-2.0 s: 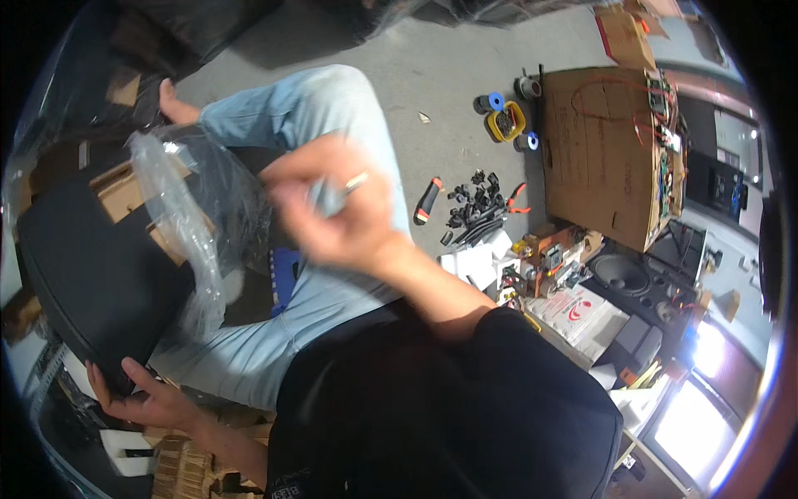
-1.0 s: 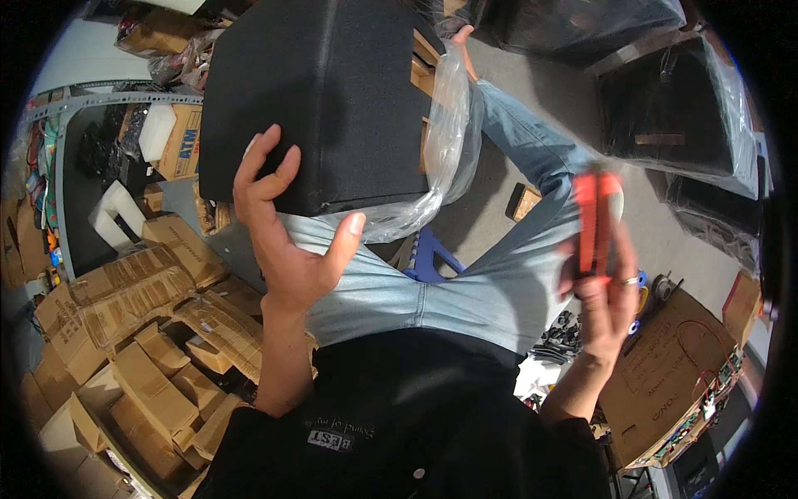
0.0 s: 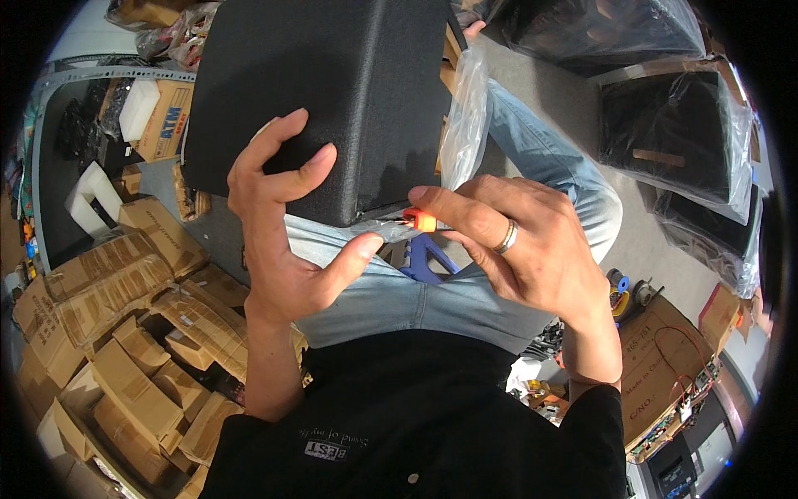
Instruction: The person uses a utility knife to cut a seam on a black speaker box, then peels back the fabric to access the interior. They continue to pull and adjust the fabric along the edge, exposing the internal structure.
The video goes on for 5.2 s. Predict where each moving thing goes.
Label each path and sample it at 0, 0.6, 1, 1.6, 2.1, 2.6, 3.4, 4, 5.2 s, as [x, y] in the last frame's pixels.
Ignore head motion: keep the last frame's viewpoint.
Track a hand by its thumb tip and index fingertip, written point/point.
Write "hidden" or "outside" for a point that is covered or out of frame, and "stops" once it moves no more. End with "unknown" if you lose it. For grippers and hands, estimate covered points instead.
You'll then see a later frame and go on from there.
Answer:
orange and black utility knife: [426, 221] [418, 216] [417, 214] [417, 215] [414, 210] [413, 211] [414, 209] [432, 203] [638, 255]
left hand: [368, 237]/[331, 152] [390, 231]/[334, 154] [394, 225]/[333, 157] [394, 227]/[334, 152] [385, 217]/[333, 156] [386, 217]/[336, 162] [384, 217]/[336, 164] [385, 215]/[338, 154] [338, 222]/[325, 153]
right hand: [453, 236]/[423, 196] [452, 232]/[408, 192] [450, 229]/[404, 193] [436, 230]/[404, 192] [433, 223]/[405, 187] [437, 223]/[397, 185] [426, 231]/[404, 184] [420, 221]/[395, 187] [648, 257]/[651, 233]

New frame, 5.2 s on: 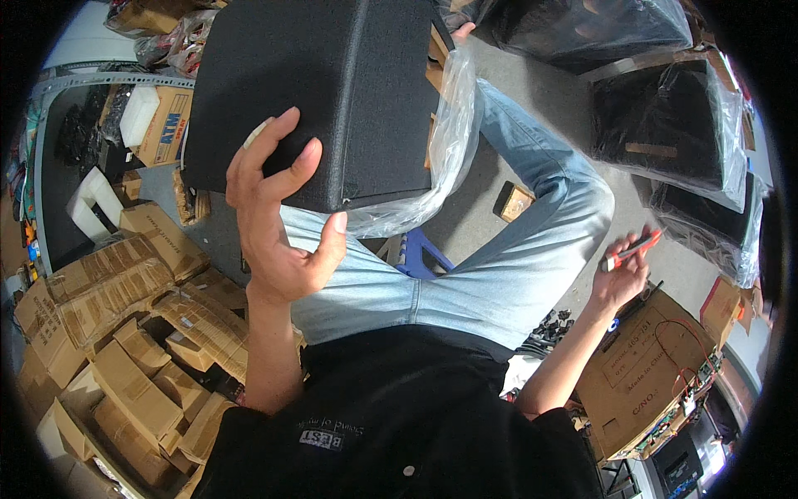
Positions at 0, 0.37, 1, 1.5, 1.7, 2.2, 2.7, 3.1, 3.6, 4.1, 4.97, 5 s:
right hand: [643, 250]/[645, 226] [539, 236]/[539, 234] [626, 209]/[643, 206] [360, 213]/[390, 174] [358, 207]/[391, 160] [357, 207]/[384, 166] [357, 216]/[392, 168] [357, 210]/[373, 158] [354, 210]/[349, 164] [356, 211]/[366, 140] [357, 207]/[378, 122] [358, 207]/[383, 121]

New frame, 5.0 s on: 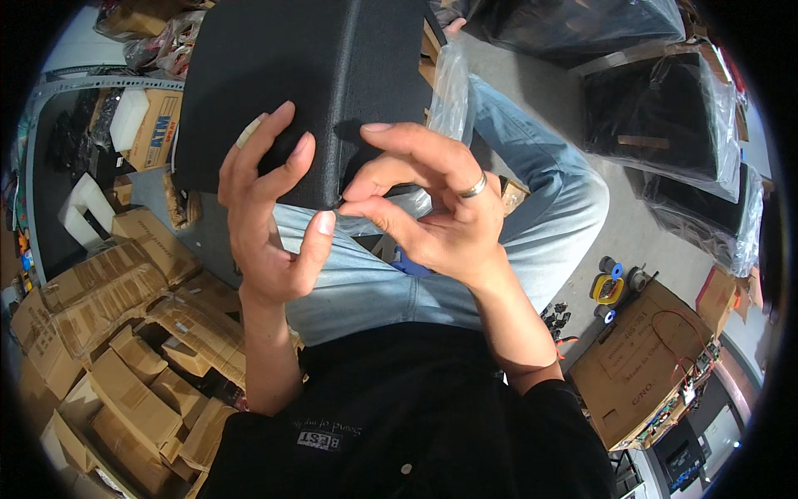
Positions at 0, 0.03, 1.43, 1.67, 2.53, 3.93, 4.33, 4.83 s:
black speaker box: [309, 95] [309, 95] [307, 101] [309, 101] [294, 101] [232, 144] stops
left hand: [320, 211]/[313, 139] [320, 211]/[313, 139] [317, 214]/[308, 145] [316, 213]/[306, 144] [288, 210]/[274, 139] [235, 201]/[213, 136] [242, 199]/[219, 139] [246, 199]/[222, 137]
right hand: [351, 206]/[371, 118] [352, 205]/[375, 116] [340, 211]/[346, 145] [339, 207]/[336, 146] [315, 207]/[342, 125] [250, 193]/[231, 134] [257, 193]/[264, 114] [261, 187]/[248, 122]

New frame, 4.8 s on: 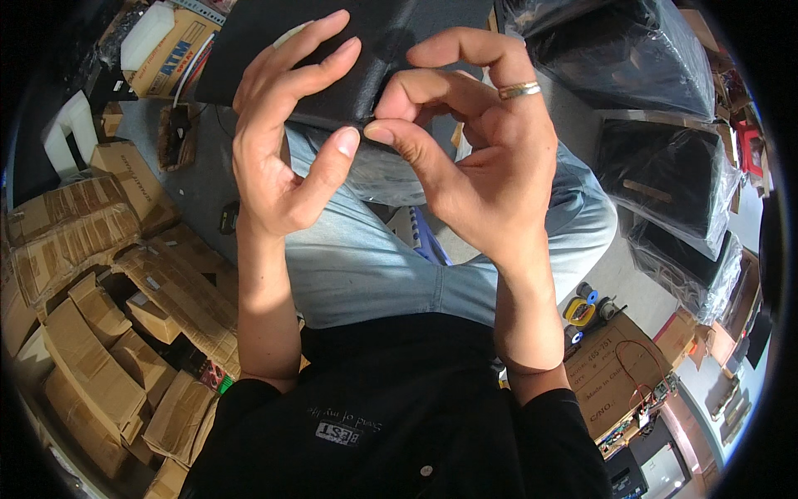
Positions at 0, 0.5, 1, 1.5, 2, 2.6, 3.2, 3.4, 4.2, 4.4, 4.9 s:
right hand: [376, 126]/[419, 47] [373, 128]/[449, 66] [371, 126]/[413, 46] [374, 133]/[432, 53] [369, 124]/[386, 52] [380, 132]/[391, 108] [390, 124]/[391, 106] [382, 116]/[389, 102] [397, 120]/[400, 111] [402, 127]/[408, 114] [611, 200]/[608, 208]

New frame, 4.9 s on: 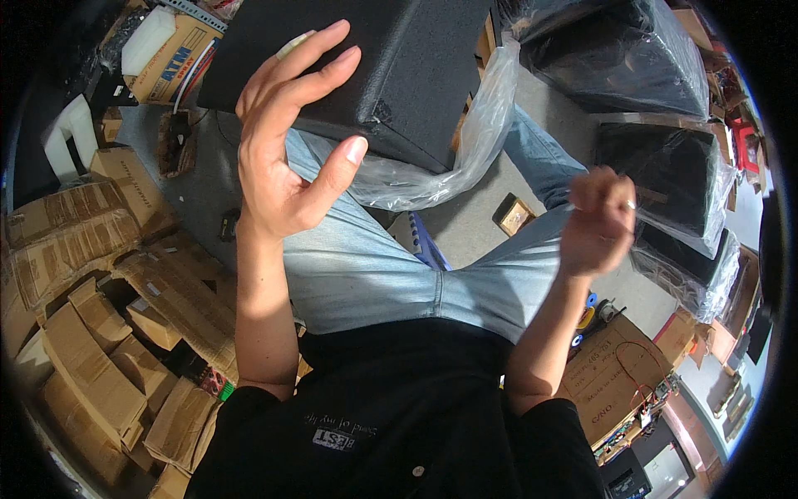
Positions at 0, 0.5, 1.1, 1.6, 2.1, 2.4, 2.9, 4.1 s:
black speaker box: [359, 72] [421, 65] [398, 48] [394, 38] [368, 29] [359, 34] [353, 40] [497, 61]
left hand: [351, 141]/[356, 64] [341, 124]/[343, 48] [299, 67]/[324, 46] [308, 61]/[332, 26] [265, 22]/outside [273, 21]/[273, 4] [184, 76]/[212, 58] outside
right hand: [608, 202]/[606, 210] [560, 227]/[557, 230] [537, 243]/[533, 237] [673, 228]/[681, 214] [424, 76]/[447, 47] [435, 94]/[447, 66] [439, 98]/[445, 72] [531, 140]/[536, 130]

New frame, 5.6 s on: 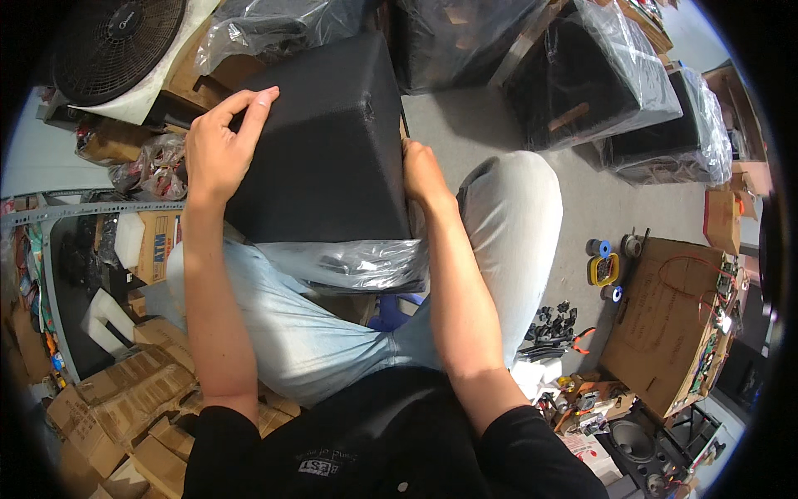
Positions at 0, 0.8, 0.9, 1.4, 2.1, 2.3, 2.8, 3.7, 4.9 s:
black speaker box: [322, 147] [302, 141] [303, 133] [305, 134] [288, 129] [291, 131] [291, 129] [285, 124] [288, 122]
left hand: [266, 93]/[268, 95] [234, 95]/[241, 93] [237, 93]/[245, 91] [256, 103]/[261, 83] [320, 112]/[318, 70] [319, 112]/[314, 71] [319, 116]/[321, 70] [321, 120]/[320, 57] [325, 118]/[320, 64]
right hand: [401, 159]/[399, 150] [401, 167]/[388, 131] [399, 175]/[377, 129] [366, 96]/[342, 67] [348, 104]/[340, 80] [354, 91]/[332, 77] [360, 107]/[333, 85] [375, 104]/[342, 89] [372, 105]/[338, 88]

